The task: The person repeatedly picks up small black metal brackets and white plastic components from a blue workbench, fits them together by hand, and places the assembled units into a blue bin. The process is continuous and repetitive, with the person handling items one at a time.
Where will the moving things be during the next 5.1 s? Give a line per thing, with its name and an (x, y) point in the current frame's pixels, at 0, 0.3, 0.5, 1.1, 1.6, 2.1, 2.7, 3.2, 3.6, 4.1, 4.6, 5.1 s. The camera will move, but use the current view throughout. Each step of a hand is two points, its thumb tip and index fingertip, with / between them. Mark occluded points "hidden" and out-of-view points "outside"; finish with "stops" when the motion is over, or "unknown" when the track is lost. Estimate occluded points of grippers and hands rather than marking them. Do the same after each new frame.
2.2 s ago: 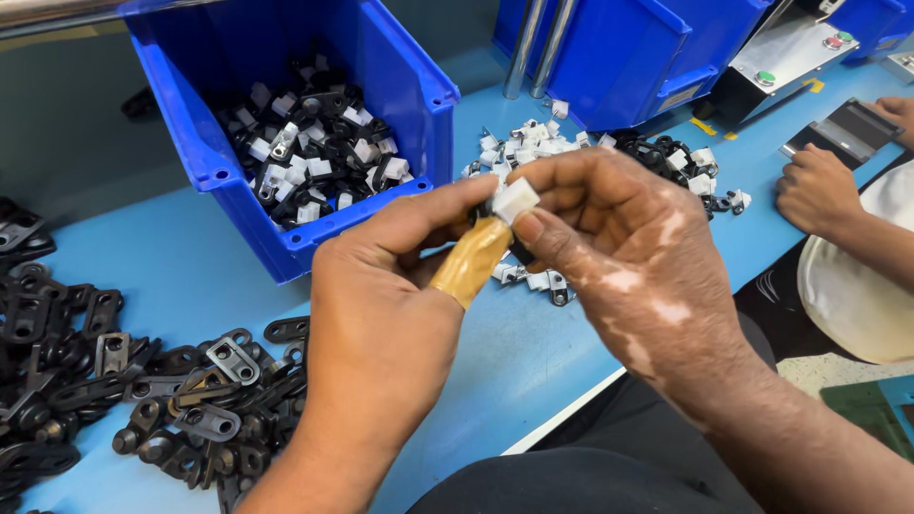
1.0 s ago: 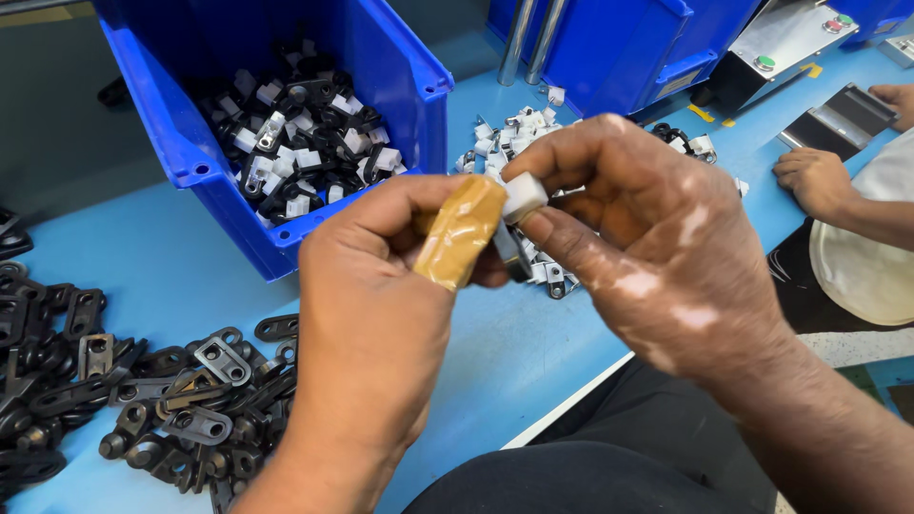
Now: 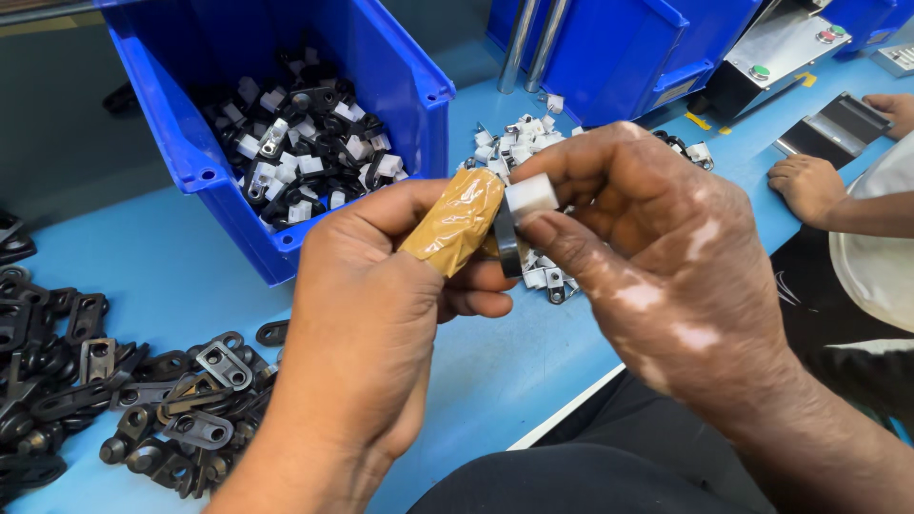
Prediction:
white plastic component with metal tab: (531, 197) (533, 177) (515, 179) (530, 202) (545, 178) (549, 170) (461, 243) (495, 223) (489, 393) hidden hidden hidden
black oval bracket: (507, 238) (505, 191) (478, 173) (494, 228) (504, 194) (476, 180) (443, 227) (486, 175) (502, 379) hidden hidden hidden
white plastic component with metal tab: hidden hidden hidden hidden hidden hidden hidden hidden hidden (494, 269) (491, 266) (455, 255)
black oval bracket: hidden hidden hidden hidden hidden hidden hidden hidden hidden hidden (352, 292) (442, 290)
left hand: (479, 199)/(502, 207) (484, 248)/(509, 167) (480, 223)/(472, 140) (473, 217)/(468, 158) (477, 215)/(459, 183) (442, 192)/(433, 154) (420, 179)/(408, 150) (449, 215)/(444, 162) (372, 321)/(383, 269) (284, 349)/(299, 324) (329, 310)/(341, 277) (402, 285)/(415, 270)
right hand: (527, 230)/(531, 186) (526, 185)/(501, 160) (515, 224)/(516, 157) (525, 234)/(572, 190) (511, 206)/(562, 132) (498, 187)/(506, 161) (453, 282)/(476, 217) (474, 289)/(533, 206) (519, 431)/(512, 382) (493, 274)/(487, 237) (476, 280)/(482, 257) (467, 269)/(454, 228)

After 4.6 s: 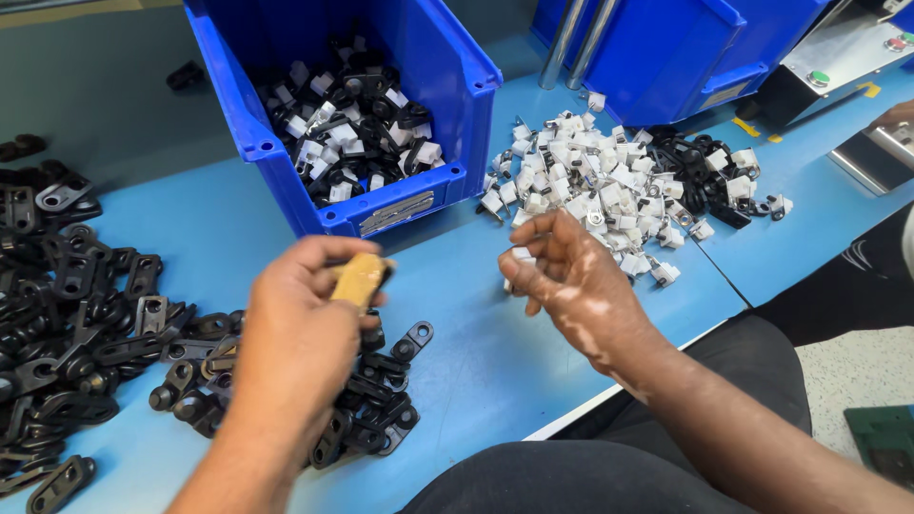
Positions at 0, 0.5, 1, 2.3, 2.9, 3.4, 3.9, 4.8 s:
white plastic component with metal tab: (520, 258) (488, 241) (482, 218) (545, 160) (522, 204) (534, 181) (404, 37) hidden
black oval bracket: (383, 273) (472, 277) (494, 260) (476, 177) (495, 181) (527, 150) (398, 57) hidden
left hand: (361, 289)/(373, 258) (433, 268)/(447, 255) (443, 283)/(458, 212) (442, 174)/(449, 155) (474, 174)/(470, 148) (497, 198)/(486, 152) (427, 344)/(399, 309) (458, 229)/(462, 235)
right hand: (503, 272)/(510, 250) (498, 256)/(488, 216) (494, 231)/(483, 206) (507, 178)/(518, 154) (507, 233)/(531, 182) (490, 229)/(549, 153) (533, 209)/(529, 159) (502, 256)/(493, 209)

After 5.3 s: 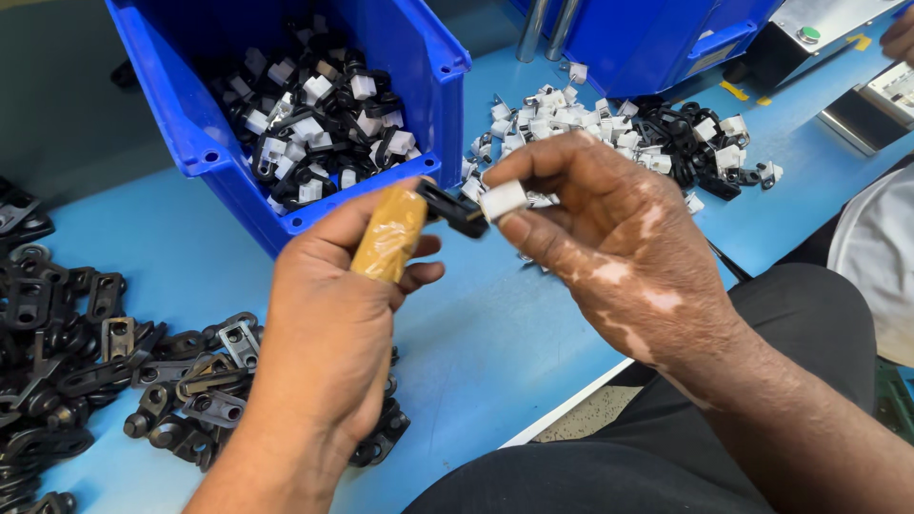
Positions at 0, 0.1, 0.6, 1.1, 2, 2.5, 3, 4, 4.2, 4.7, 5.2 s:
white plastic component with metal tab: (503, 201) (500, 196) (491, 193) (499, 151) (538, 119) (543, 155) (489, 198) (511, 370) (438, 191) hidden hidden
black oval bracket: (453, 208) (470, 217) (457, 213) (467, 151) (480, 167) (473, 176) (448, 178) (526, 358) (454, 174) hidden hidden
bunch of black brackets: (214, 397) (214, 397) (214, 397) (214, 397) (214, 397) (214, 397) (214, 397) (214, 397) (214, 397) (282, 444) (308, 394)
bunch of white plastic components: hidden hidden hidden hidden hidden hidden hidden (500, 246) (500, 246) (488, 210) (501, 296)
left hand: (423, 233)/(432, 185) (429, 237)/(449, 201) (432, 181)/(470, 205) (464, 194)/(452, 118) (435, 183)/(425, 134) (443, 168)/(401, 115) (430, 207)/(384, 127) (436, 337)/(455, 294) (391, 352)/(344, 314) (397, 479)/(346, 362) (396, 387)/(386, 318)
right hand: (507, 236)/(497, 190) (510, 226)/(500, 175) (520, 214)/(510, 163) (505, 195)/(510, 140) (527, 170)/(584, 121) (482, 175)/(490, 147) (470, 244)/(486, 193) (500, 413)/(498, 350) (543, 189)/(537, 113) (460, 212)/(467, 179) (508, 283)/(508, 236)

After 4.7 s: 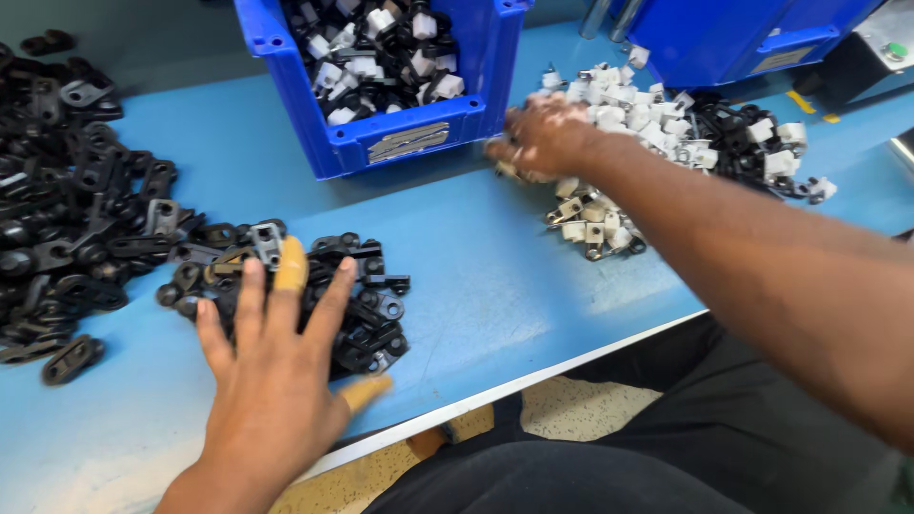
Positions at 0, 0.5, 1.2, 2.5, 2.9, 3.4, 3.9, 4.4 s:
bunch of black brackets: (286, 303) (311, 277) (360, 246) (364, 275) stops
bunch of white plastic components: (514, 160) (513, 225) (479, 213) stops
black oval bracket: hidden hidden (288, 170) (288, 170) (201, 126) (177, 184) stops
white plastic component with metal tab: hidden hidden hidden hidden hidden (532, 194) (528, 199) (496, 172)
black oval bracket: hidden hidden hidden hidden hidden hidden (285, 199) (460, 206)
left hand: (384, 383)/(355, 260) (396, 302)/(398, 234) (421, 305)/(390, 209) (239, 251)/(227, 226) (256, 183)/(252, 159) (303, 233)/(318, 193) (286, 234)/(305, 184) (421, 185)/(429, 153)
right hand: (487, 155)/(499, 127) (523, 217)/(531, 175) (473, 253)/(487, 208) (442, 199)/(440, 186) (457, 180)/(453, 181) (526, 194)/(535, 178) (536, 188)/(522, 182) (483, 189)/(485, 156)

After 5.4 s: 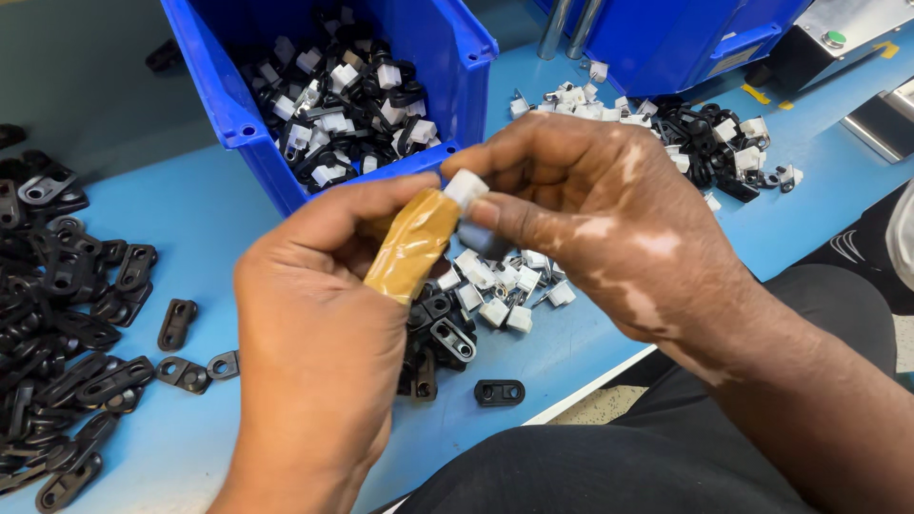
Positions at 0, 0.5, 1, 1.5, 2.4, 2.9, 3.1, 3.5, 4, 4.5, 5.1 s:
white plastic component with metal tab: (466, 193) (488, 180) (491, 156) (545, 136) (494, 217) (497, 249) (471, 175) hidden hidden hidden hidden
black oval bracket: (478, 237) (459, 240) (456, 217) (467, 156) (471, 177) (470, 228) (447, 176) hidden hidden hidden hidden
white plastic component with metal tab: hidden hidden hidden hidden hidden hidden hidden hidden (466, 214) (549, 245) (548, 294)
left hand: (435, 220)/(438, 194) (437, 223)/(438, 187) (424, 202)/(410, 166) (443, 125)/(414, 69) (446, 186)/(442, 130) (427, 291)/(415, 224) (355, 300)/(361, 265) (394, 272)/(399, 257) (381, 241)/(383, 230) (508, 349)/(490, 314) (503, 329)/(512, 285)
right hand: (475, 219)/(455, 188) (484, 221)/(513, 143) (480, 192)/(519, 119) (489, 172)/(507, 140) (458, 287)/(537, 179) (471, 340)/(499, 265) (505, 225)/(510, 170) (459, 278)/(434, 262) (464, 243)/(464, 212) (545, 252)/(543, 235) (550, 315)/(554, 279)

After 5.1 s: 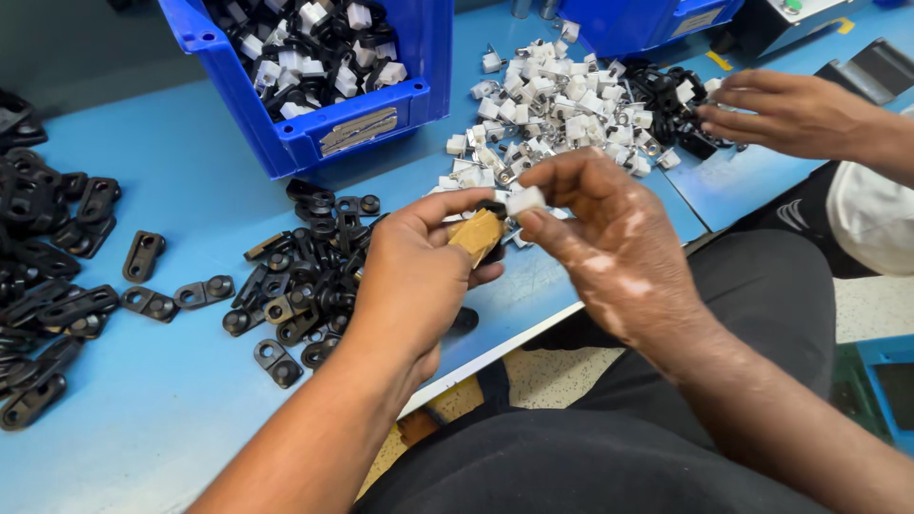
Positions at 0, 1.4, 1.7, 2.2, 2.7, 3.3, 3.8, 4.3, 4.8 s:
white plastic component with metal tab: (524, 203) (457, 160) (493, 110) outside outside outside outside outside outside
black oval bracket: (493, 221) (417, 186) (451, 138) (580, 16) outside outside outside outside (552, 23)
left hand: (479, 241)/(489, 201) (383, 202)/(421, 190) (428, 141)/(456, 127) (527, 33)/outside outside outside outside (606, 6)/outside (515, 40)/outside
right hand: (526, 222)/(531, 189) (486, 177)/(446, 151) (519, 115)/(475, 82) outside outside outside outside outside (613, 22)/outside

